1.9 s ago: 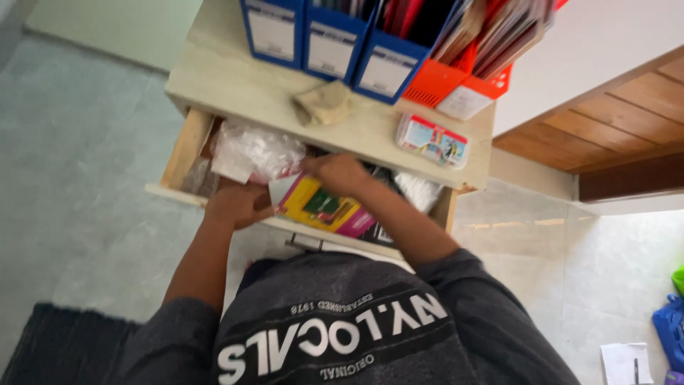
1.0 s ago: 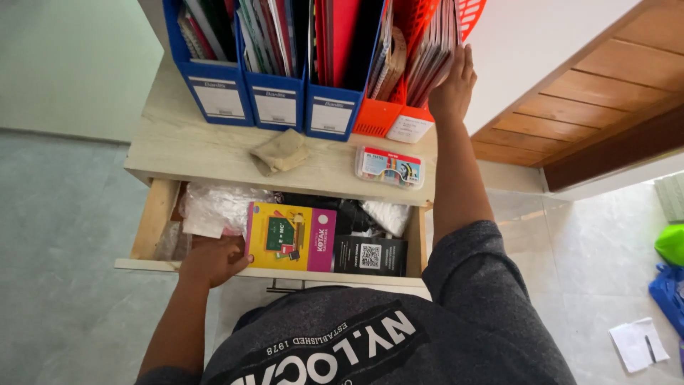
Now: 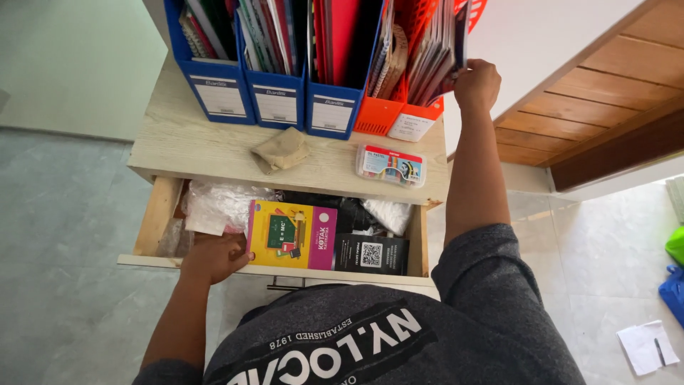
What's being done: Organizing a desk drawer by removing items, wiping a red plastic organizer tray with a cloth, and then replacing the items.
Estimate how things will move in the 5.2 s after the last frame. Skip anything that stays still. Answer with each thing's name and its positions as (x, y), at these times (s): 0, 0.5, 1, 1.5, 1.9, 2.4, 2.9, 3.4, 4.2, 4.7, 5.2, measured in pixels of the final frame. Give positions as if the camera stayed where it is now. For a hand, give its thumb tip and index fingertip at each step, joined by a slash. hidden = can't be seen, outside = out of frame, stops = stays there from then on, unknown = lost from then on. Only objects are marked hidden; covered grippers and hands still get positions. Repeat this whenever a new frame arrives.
blue notebook with calculator picture: (460, 41) (456, 64) (479, 70) (330, 223) (310, 238) (292, 232) stops
purple Space Travel notebook: hidden hidden hidden hidden hidden hidden hidden (462, 22) (497, 58) (329, 205) (302, 233)
left hand: (253, 254)/(235, 261) (252, 254)/(239, 254) (254, 255)/(240, 253) (256, 257)/(242, 249) (253, 257)/(239, 250) (249, 258)/(234, 255) (249, 252)/(237, 252) (252, 254)/(236, 260) (253, 252)/(237, 254) stops
right hand: (471, 77)/(458, 79) (460, 83)/(461, 84) (511, 88)/(513, 68) (337, 186)/(321, 183) (311, 216)/(309, 209) (333, 247)/(339, 245) (459, 90)/(457, 63) (460, 66)/(461, 51) (532, 87)/(530, 84) (358, 178)/(351, 172) (342, 225)/(346, 219)

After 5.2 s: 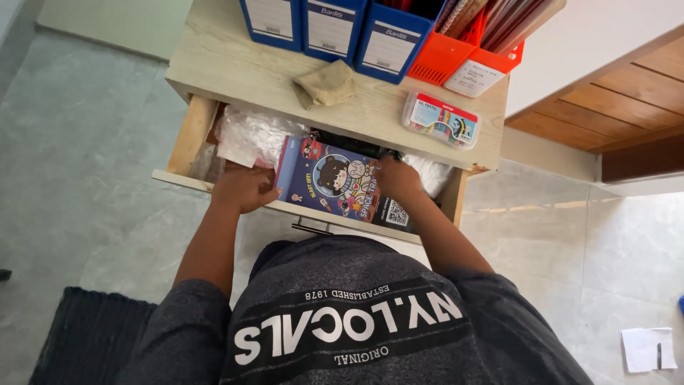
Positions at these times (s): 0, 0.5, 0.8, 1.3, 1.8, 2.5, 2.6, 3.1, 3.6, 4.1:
purple Space Travel notebook: (335, 182) (326, 178) (310, 149) stops
white and green dinosaur notebook: hidden hidden hidden (543, 3) outside (343, 175) (332, 180) (327, 185) stops
right hand: (376, 180)/(380, 174) (358, 207)/(364, 207) (421, 133)/(426, 126) (520, 37)/(528, 13) (596, 29)/(647, 11) (349, 160)/(339, 146) (334, 163)/(324, 150) (454, 60)/(464, 35) (538, 40)/outside (541, 21)/(547, 19)

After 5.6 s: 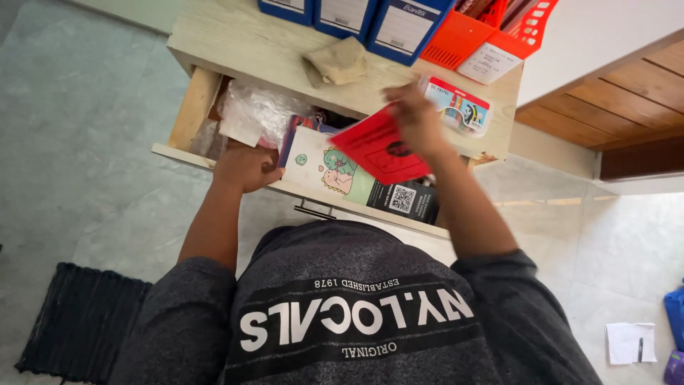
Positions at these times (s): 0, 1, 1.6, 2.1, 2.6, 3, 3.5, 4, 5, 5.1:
red English 7A textbook: (385, 148) (338, 164) (326, 162) (326, 162) (326, 162) (326, 162) (326, 162) (326, 162) hidden hidden
purple Space Travel notebook: hidden hidden hidden hidden outside outside outside (375, 147) (330, 157) (330, 157)
right hand: (395, 104)/(387, 93) (369, 184)/(389, 154) (510, 47)/(527, 15) (563, 8)/outside outside (558, 13)/(568, 3) (613, 6)/outside (392, 115)/(380, 107) (508, 39)/(521, 15) (529, 13)/outside

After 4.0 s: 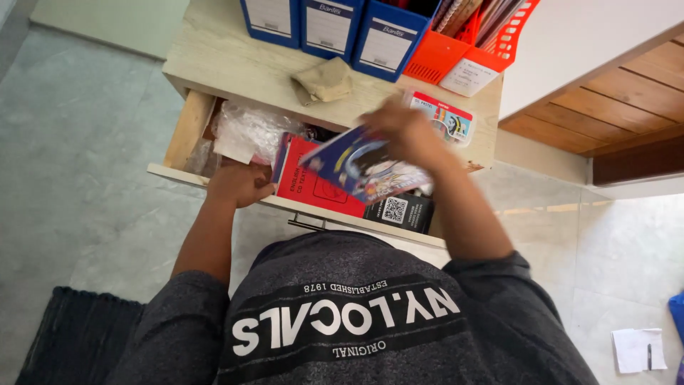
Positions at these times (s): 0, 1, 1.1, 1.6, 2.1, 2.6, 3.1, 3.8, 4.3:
purple Space Travel notebook: (366, 164) (324, 174) (324, 174) (324, 174) (324, 174) (324, 174) (324, 174) (324, 174) hidden
green polka-dot cartoon notebook: hidden hidden hidden outside outside outside (344, 149) (331, 172) (335, 176)
right hand: (380, 133)/(369, 126) (487, 58)/(497, 36) (505, 34)/(516, 9) (512, 21)/outside (518, 16)/outside (627, 22)/(632, 18) (352, 133)/(339, 108) (363, 200)/(371, 190) (432, 113)/(437, 100)

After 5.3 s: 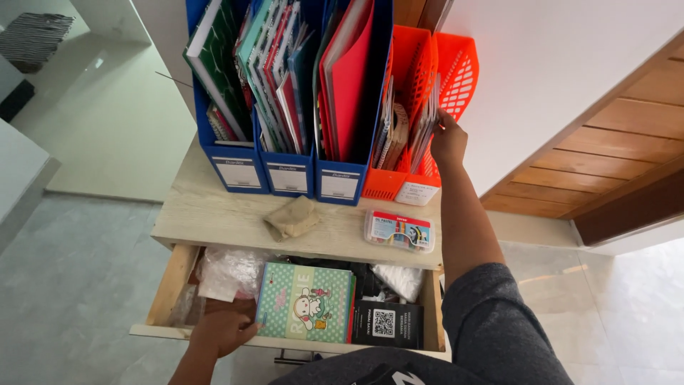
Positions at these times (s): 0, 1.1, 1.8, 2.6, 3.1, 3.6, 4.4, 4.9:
blue notebook with car picture: hidden (440, 128) (432, 168) (297, 289) (302, 292) (309, 296) (304, 299) (304, 299)
left hand: (262, 325)/(237, 342) (262, 321)/(234, 336) (261, 323)/(244, 333) (257, 331)/(247, 294) (271, 317)/(255, 289) (284, 325)/(272, 287) (268, 312)/(262, 306) (267, 310)/(261, 303)
right hand: (442, 128)/(438, 111) (459, 135)/(462, 132) (485, 229)/(487, 235) (345, 320)/(352, 314) (344, 329)/(357, 318) (369, 300)/(372, 300) (439, 132)/(440, 120) (462, 145)/(460, 143)

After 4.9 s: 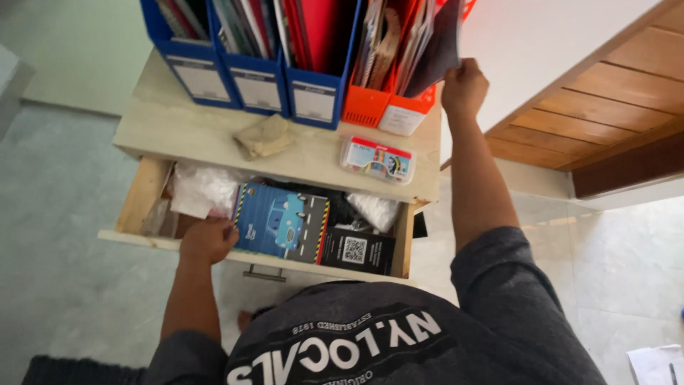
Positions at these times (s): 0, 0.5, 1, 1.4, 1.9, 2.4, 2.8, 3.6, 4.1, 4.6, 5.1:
light blue notebook with white puppy: (436, 45) (449, 82) (285, 229) (281, 231) (276, 223) stops
dark notebook with colorful stationery pattern: hidden hidden hidden hidden hidden hidden hidden (435, 46) (429, 95) (293, 237) (294, 218)
left hand: (237, 231)/(233, 224) (235, 230)/(230, 228) (241, 232)/(232, 224) (233, 233)/(229, 213) (234, 234)/(233, 216) (236, 233)/(233, 218) (237, 235)/(236, 231) (236, 232)/(233, 231) (236, 229)/(232, 229) (234, 228)/(234, 218) (239, 230)/(232, 206)
right hand: (455, 70)/(455, 68) (493, 128)/(498, 123) (300, 194)/(293, 186) (276, 195)/(268, 176) (316, 250)/(323, 243) (411, 111)/(422, 88) (426, 49)/(436, 23) (450, 71)/(446, 72) (480, 129)/(483, 131) (302, 200)/(287, 185) (334, 245)/(338, 242)

